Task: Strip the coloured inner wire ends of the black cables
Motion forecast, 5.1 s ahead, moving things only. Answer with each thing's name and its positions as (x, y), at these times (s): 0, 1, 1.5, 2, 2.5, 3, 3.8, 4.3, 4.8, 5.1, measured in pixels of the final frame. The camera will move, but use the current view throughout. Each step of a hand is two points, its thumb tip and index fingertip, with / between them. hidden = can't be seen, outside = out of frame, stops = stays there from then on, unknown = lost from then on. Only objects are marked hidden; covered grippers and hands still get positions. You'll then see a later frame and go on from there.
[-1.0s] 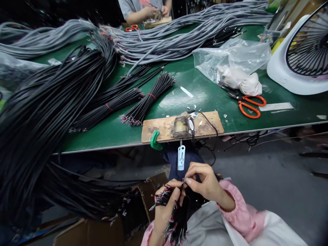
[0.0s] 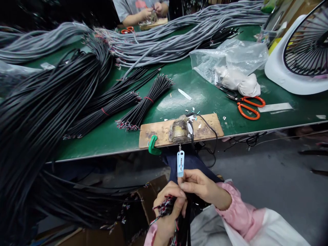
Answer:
bunch of black cables with coloured wire ends: (170, 212) (166, 199) (168, 203) (174, 209) (171, 211) (170, 211) (169, 212) (166, 210) stops
left hand: (182, 195)/(183, 197) (183, 180)/(182, 185) (183, 185)/(180, 185) (183, 188)/(182, 199) (184, 193)/(184, 197) (180, 190)/(181, 199) (179, 193)/(180, 204) (174, 190)/(177, 203) (174, 190)/(177, 199) (173, 189)/(177, 201)
right hand: (181, 184)/(180, 185) (186, 153)/(172, 170) (185, 181)/(180, 183) (188, 190)/(184, 197) (181, 191)/(181, 193) (183, 185)/(179, 190) (182, 186)/(178, 187) (177, 193)/(174, 186) (184, 186)/(178, 187) (184, 187)/(177, 186)

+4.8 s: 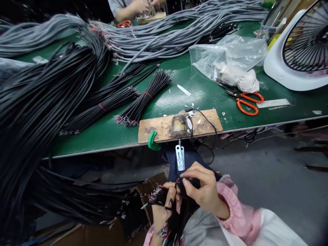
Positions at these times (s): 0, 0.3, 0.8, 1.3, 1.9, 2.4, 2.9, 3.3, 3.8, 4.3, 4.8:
bunch of black cables with coloured wire ends: (166, 204) (166, 203) (165, 204) (170, 207) (178, 216) (178, 217) (171, 211) (167, 210) (161, 202) (165, 192) (166, 201)
left hand: (174, 184)/(177, 192) (173, 183)/(176, 195) (173, 183)/(176, 198) (182, 188)/(182, 192) (189, 197)/(188, 201) (189, 197)/(188, 202) (181, 192)/(184, 198) (182, 194)/(182, 186) (178, 186)/(179, 189) (183, 175)/(184, 177) (183, 185)/(185, 186)
right hand: (184, 180)/(178, 181) (183, 180)/(176, 180) (179, 180)/(172, 180) (185, 181)/(178, 180) (196, 192)/(189, 190) (198, 197)/(189, 196) (179, 194)/(181, 193) (182, 192)/(182, 193) (177, 148)/(177, 161) (185, 147)/(172, 164) (186, 168)/(180, 174)

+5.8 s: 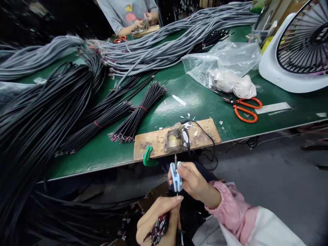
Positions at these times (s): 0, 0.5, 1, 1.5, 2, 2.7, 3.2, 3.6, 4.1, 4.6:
bunch of black cables with coloured wire ends: (162, 228) (162, 230) (170, 232) (175, 233) (175, 234) (173, 236) (174, 238) (168, 236) (170, 236) (161, 233)
left hand: (180, 200)/(185, 199) (182, 201)/(185, 203) (183, 207)/(183, 216) (189, 209)/(184, 216) (190, 210)/(183, 224) (185, 208)/(185, 218) (185, 211)/(184, 206) (178, 210)/(177, 201) (182, 211)/(186, 211) (178, 205)/(182, 209)
right hand: (179, 166)/(168, 180) (189, 167)/(177, 180) (183, 217)/(186, 217) (180, 206)/(180, 211) (182, 205)/(183, 210) (185, 202)/(183, 208) (182, 207)/(181, 212) (179, 207)/(176, 206) (178, 209)/(177, 208) (176, 165)/(167, 178)

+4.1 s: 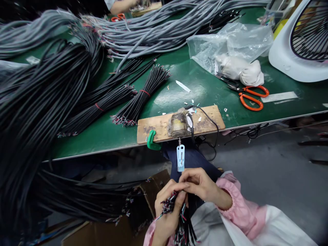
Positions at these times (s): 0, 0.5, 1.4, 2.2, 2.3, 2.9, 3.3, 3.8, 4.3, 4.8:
bunch of black cables with coloured wire ends: (173, 210) (166, 205) (167, 203) (178, 207) (175, 206) (173, 207) (171, 206) (172, 207) (171, 206) (167, 208)
left hand: (185, 190)/(188, 190) (182, 183)/(186, 187) (184, 183)/(185, 185) (189, 186)/(186, 189) (185, 185)/(182, 192) (182, 187)/(181, 197) (181, 184)/(178, 194) (183, 185)/(181, 194) (180, 184)/(177, 184) (180, 187)/(180, 192)
right hand: (181, 187)/(180, 188) (180, 148)/(171, 160) (183, 173)/(180, 175) (174, 191)/(174, 192) (174, 184)/(178, 189) (180, 182)/(177, 184) (186, 179)/(181, 180) (182, 183)/(178, 182) (182, 182)/(183, 183) (183, 171)/(181, 164)

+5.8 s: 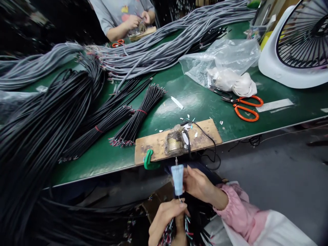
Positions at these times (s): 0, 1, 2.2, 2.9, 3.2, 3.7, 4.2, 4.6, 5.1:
bunch of black cables with coloured wire ends: (171, 231) (165, 240) (175, 231) (174, 236) (173, 237) (173, 234) (167, 237) (162, 231) (161, 231)
left hand: (183, 205)/(187, 208) (182, 211)/(186, 216) (185, 203)/(187, 206) (183, 209)/(185, 217) (182, 210)/(184, 222) (184, 206)/(181, 204) (184, 212)/(183, 217) (180, 208)/(176, 208) (176, 210)/(177, 211)
right hand: (187, 167)/(176, 183) (184, 167)/(166, 185) (179, 204)/(179, 203) (184, 204)/(181, 208) (181, 216)/(177, 209) (183, 206)/(182, 211) (180, 187)/(179, 190) (181, 169)/(167, 183) (180, 169)/(168, 183)

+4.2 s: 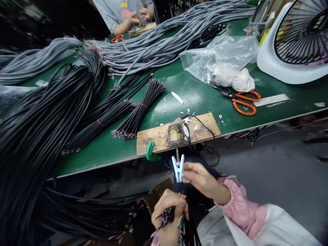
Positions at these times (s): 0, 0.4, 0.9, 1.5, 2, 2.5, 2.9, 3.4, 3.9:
bunch of black cables with coloured wire ends: (169, 219) (165, 212) (163, 212) (167, 209) (168, 209) (168, 217) (168, 221) (176, 211) (175, 218)
left hand: (184, 198)/(184, 202) (181, 193)/(178, 193) (177, 194)/(178, 195) (183, 187)/(185, 190) (183, 188)/(186, 189) (183, 195)/(181, 195) (184, 201)/(176, 198) (183, 192)/(182, 200) (188, 198)/(182, 206)
right hand: (180, 175)/(179, 179) (182, 158)/(169, 172) (181, 158)/(169, 172) (182, 158)/(171, 172) (182, 158)/(171, 173) (186, 178)/(179, 187) (181, 196)/(179, 201) (185, 185)/(186, 189) (180, 192)/(181, 197)

